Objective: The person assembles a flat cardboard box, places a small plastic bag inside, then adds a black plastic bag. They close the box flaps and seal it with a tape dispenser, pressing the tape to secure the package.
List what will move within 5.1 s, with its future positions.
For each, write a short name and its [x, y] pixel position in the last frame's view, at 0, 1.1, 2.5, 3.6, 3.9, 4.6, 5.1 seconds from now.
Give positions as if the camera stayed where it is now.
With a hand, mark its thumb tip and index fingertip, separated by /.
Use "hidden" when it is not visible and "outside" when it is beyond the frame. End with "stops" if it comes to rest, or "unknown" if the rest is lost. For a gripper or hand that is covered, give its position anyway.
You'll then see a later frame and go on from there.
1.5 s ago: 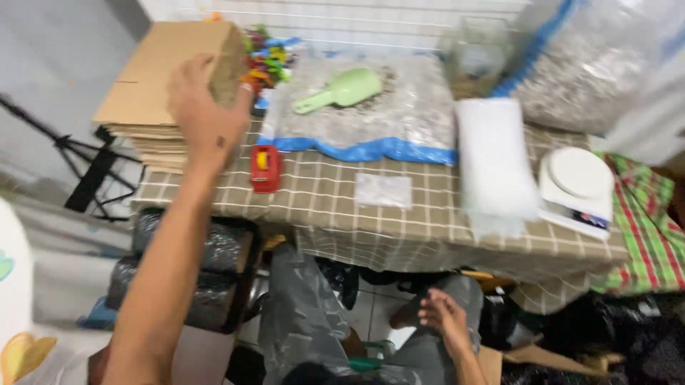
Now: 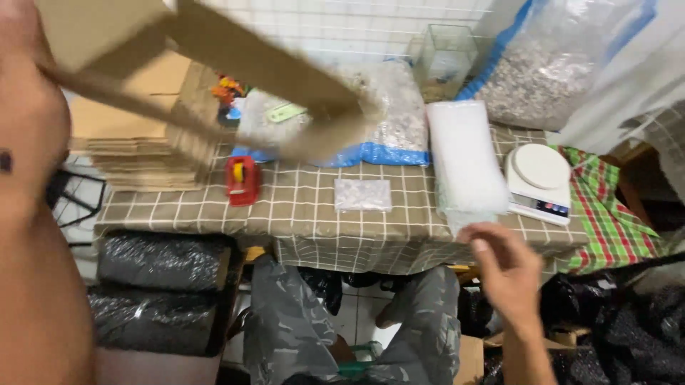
brown cardboard box: hidden [458, 336] [452, 276] [449, 270] [434, 273] [396, 274] [382, 272]
right hand: [475, 245]/[469, 232] [489, 328]/[484, 314] [457, 321]/[456, 328] [495, 322]/[490, 330] [544, 305]/[542, 287] [550, 309]/[534, 320] [494, 302]/[498, 257]

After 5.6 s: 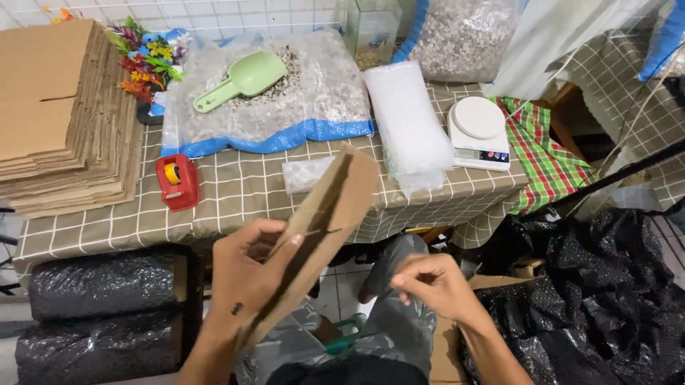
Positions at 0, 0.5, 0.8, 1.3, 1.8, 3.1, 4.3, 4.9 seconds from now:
brown cardboard box: [312, 241] [298, 232] [291, 241] [294, 238] [306, 227] [339, 201] [320, 164] [318, 169]
left hand: [298, 237]/[298, 233] [280, 235]/[282, 226] [275, 227]/[282, 224] [282, 225]/[292, 216] [299, 217]/[304, 204] [287, 167]/[290, 152] [266, 158]/[275, 138] [273, 166]/[274, 159]
right hand: [394, 282]/[391, 284] [351, 294]/[360, 294] [355, 271]/[369, 294] [355, 280]/[362, 288] [371, 241]/[369, 232] [410, 190]/[387, 126] [359, 153]/[358, 143] [374, 154]/[370, 147]

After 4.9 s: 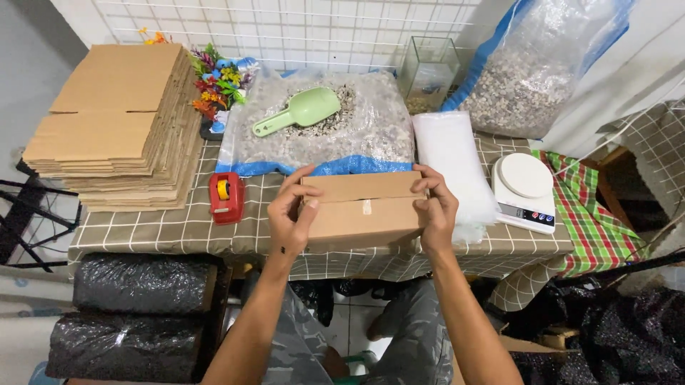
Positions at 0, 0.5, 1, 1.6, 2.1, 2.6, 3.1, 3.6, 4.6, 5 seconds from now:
brown cardboard box: [362, 209] [366, 216] [364, 238] [372, 247] [383, 251] [387, 255] [397, 259] [436, 287] [383, 298] [379, 301]
left hand: [320, 201]/[322, 193] [316, 206]/[322, 197] [321, 257]/[323, 208] [328, 260]/[319, 207] [333, 259]/[321, 198] [338, 265]/[326, 200] [321, 259]/[316, 192] [324, 228]/[330, 213] [219, 199]/[222, 215] [223, 205]/[228, 208]
right hand: [418, 202]/[414, 194] [413, 219]/[417, 214] [385, 282]/[393, 243] [396, 290]/[397, 255] [407, 295]/[410, 262] [415, 301]/[416, 269] [420, 304]/[422, 264] [461, 338]/[467, 287] [399, 343]/[405, 296] [395, 347]/[401, 300]

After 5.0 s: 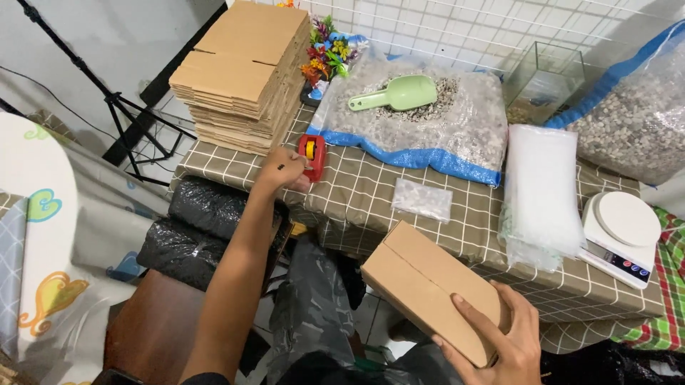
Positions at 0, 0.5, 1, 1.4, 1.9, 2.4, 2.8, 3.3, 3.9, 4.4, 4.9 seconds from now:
brown cardboard box: [435, 292] [437, 294] [434, 293] [440, 287] [446, 277] [451, 283] [455, 285] [458, 291] [456, 294] [456, 302] [449, 305]
left hand: [307, 164]/[310, 168] [307, 167]/[310, 176] [309, 174]/[310, 183] [317, 186]/[317, 196] [381, 238]/[386, 218] [382, 240]/[379, 227] [384, 243]/[381, 231] [388, 246]/[382, 234] [408, 246]/[418, 202] [400, 271]/[421, 227] [378, 295]/[403, 215]
right hand: [438, 340]/[458, 297] [442, 341]/[463, 300] [441, 341]/[464, 298] [447, 340]/[471, 300] [447, 333]/[469, 297] [449, 342]/[468, 302] [452, 338]/[471, 304] [478, 320]/[469, 309] [466, 359]/[485, 319] [471, 362]/[487, 320] [463, 360]/[479, 313]

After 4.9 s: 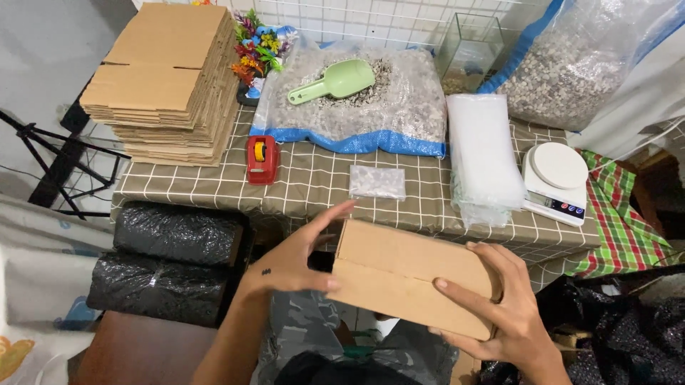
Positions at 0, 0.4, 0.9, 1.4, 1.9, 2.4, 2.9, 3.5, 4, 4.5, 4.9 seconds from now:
brown cardboard box: [413, 278] [395, 271] [395, 306] [413, 291] [421, 252] [405, 231] [409, 250] [414, 256] [414, 260] [417, 263] [425, 253]
left hand: [342, 285]/[357, 201] [340, 316]/[335, 213] [326, 309]/[358, 250] [363, 247]/[399, 185] [380, 286]/[349, 221] [362, 269]/[348, 216] [366, 261]/[367, 208] [367, 266]/[373, 197] [369, 247]/[377, 196] [358, 234]/[354, 184] [241, 175]/[247, 172]
right hand: [436, 326]/[441, 280] [423, 318]/[425, 264] [469, 295]/[425, 255] [462, 314]/[425, 250] [421, 302]/[462, 246] [490, 262]/[483, 225] [430, 328]/[454, 237] [450, 302]/[435, 261] [444, 307]/[433, 267] [446, 306]/[439, 267] [439, 302]/[440, 260]

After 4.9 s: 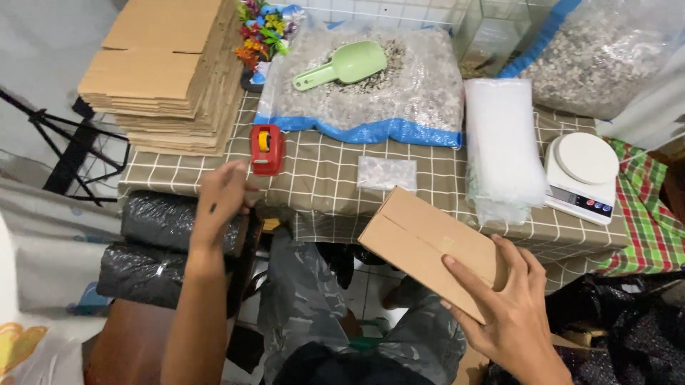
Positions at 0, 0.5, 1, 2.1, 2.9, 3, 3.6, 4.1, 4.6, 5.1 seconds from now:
brown cardboard box: [433, 251] [423, 280] [420, 285] [419, 270] [435, 269] [437, 269] [441, 271] [442, 272] stops
left hand: [243, 166]/[249, 162] [263, 151]/[263, 160] [263, 159]/[268, 163] [271, 184]/[268, 191] [360, 233]/[343, 236] [362, 233]/[346, 238] [367, 231]/[349, 238] [367, 233]/[349, 239] [368, 238]/[356, 236] [365, 233]/[362, 203]
right hand: [447, 303]/[450, 261] [439, 333]/[443, 286] [434, 336]/[437, 290] [441, 324]/[441, 289] [448, 311]/[442, 289] [448, 310]/[442, 290] [456, 312]/[442, 291] [454, 315]/[439, 297] [454, 316]/[438, 300] [457, 321]/[452, 301]

